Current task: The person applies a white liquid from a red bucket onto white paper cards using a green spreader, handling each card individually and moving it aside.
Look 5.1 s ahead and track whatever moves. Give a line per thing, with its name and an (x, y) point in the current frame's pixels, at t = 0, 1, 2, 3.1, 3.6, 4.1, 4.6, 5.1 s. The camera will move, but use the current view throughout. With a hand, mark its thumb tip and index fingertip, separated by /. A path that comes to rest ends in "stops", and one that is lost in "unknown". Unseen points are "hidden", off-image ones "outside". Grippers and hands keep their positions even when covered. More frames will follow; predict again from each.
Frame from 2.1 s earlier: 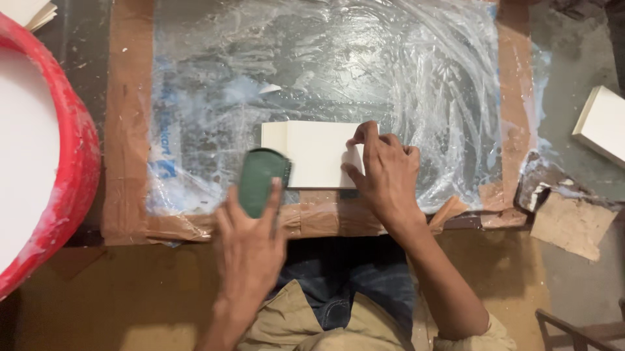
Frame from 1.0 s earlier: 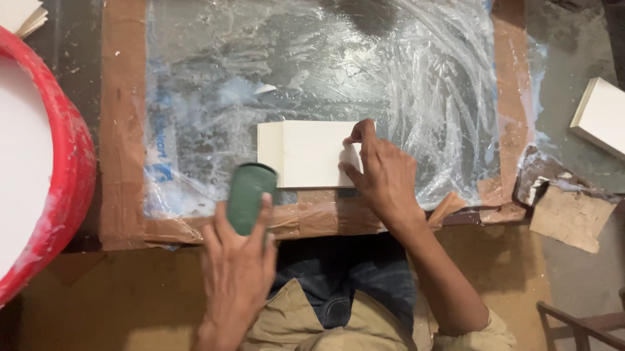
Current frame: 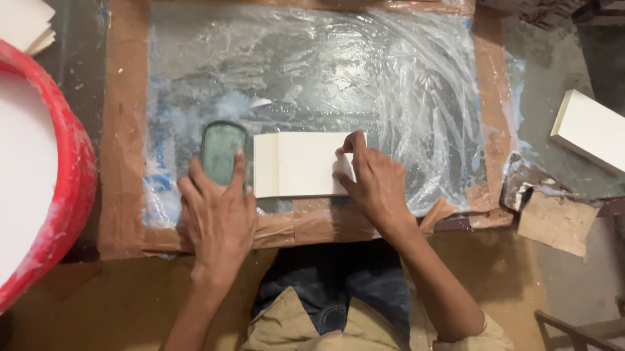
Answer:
green spreader brush: (224, 166) (280, 150) (415, 159) (196, 145) (196, 145) (160, 136) (176, 132) (238, 163)
white paper card: (322, 164) (322, 164) (322, 164) (312, 152) (303, 158) outside (376, 12) (376, 12)
left hand: (258, 197)/(254, 159) (293, 179)/(296, 138) (416, 180)/(401, 132) (251, 169)/(261, 154) (181, 208)/(188, 190) (197, 146)/(161, 111) (211, 153)/(195, 112) (264, 183)/(258, 142)
right hand: (337, 172)/(352, 146) (345, 177)/(356, 145) (278, 203)/(293, 177) (331, 165)/(317, 140) (316, 144)/(328, 140) (361, 146)/(365, 123) (363, 178)/(376, 138) (359, 176)/(374, 143)

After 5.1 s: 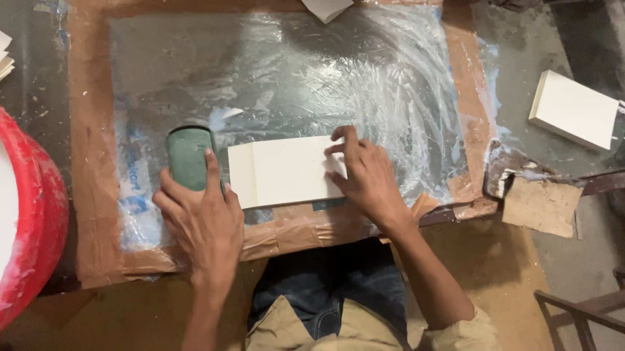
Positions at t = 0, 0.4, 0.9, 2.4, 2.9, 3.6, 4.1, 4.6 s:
green spreader brush: (194, 174) (291, 160) (244, 148) (123, 182) (191, 130) (226, 166) (299, 156) (278, 143)
white paper card: (298, 171) (298, 171) (298, 171) outside hidden hidden hidden hidden
left hand: (230, 190)/(216, 149) (336, 173)/(324, 130) (266, 173)/(249, 140) (147, 193)/(118, 175) (217, 153)/(206, 113) (254, 186)/(243, 144) (326, 167)/(313, 125) (290, 168)/(279, 124)
right hand: (326, 172)/(335, 137) (318, 169)/(284, 136) (302, 191)/(319, 144) (316, 44)/(307, 42) (332, 175)/(347, 132) (326, 184)/(338, 134) (246, 216)/(243, 191) (314, 191)/(320, 150)

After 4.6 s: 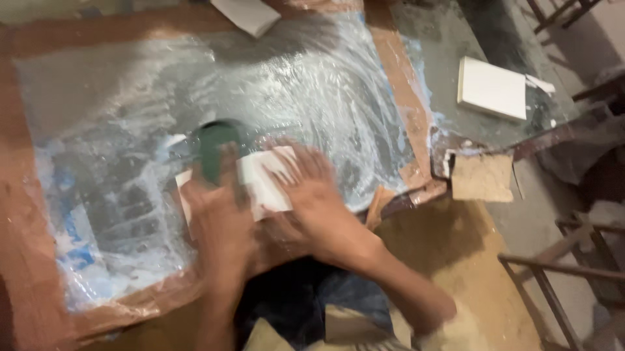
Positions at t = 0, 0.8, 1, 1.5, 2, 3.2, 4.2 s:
green spreader brush: (223, 168) (86, 207) (86, 207) (86, 207) (89, 184) (237, 189) (86, 215)
white paper card: (252, 185) (240, 179) (215, 175) (213, 169) outside stops
left hand: (242, 190)/(221, 147) (202, 211)/(212, 193) (176, 219)/(187, 201) (87, 241)/(95, 229) (134, 186)/(101, 151) (266, 202)/(234, 173) (188, 215)/(183, 197)
right hand: (268, 211)/(269, 168) (287, 174)/(273, 157) (230, 195)/(210, 173) (230, 159)/(238, 153) (279, 183)/(289, 147) (222, 224)/(197, 191) (302, 204)/(306, 177)

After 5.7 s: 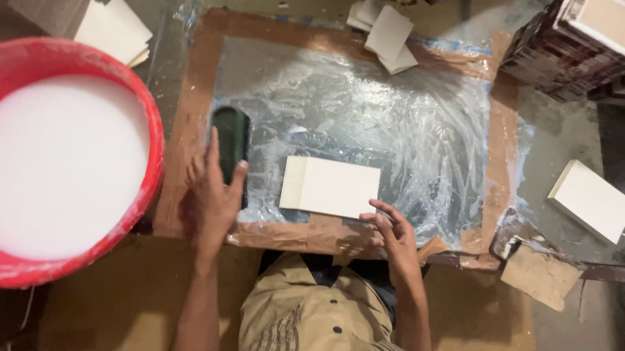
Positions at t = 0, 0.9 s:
green spreader brush: (229, 149) (51, 132)
left hand: (242, 162)/(211, 127) (71, 146)/(49, 106)
right hand: (376, 213)/(371, 199) (374, 235)/(368, 219)

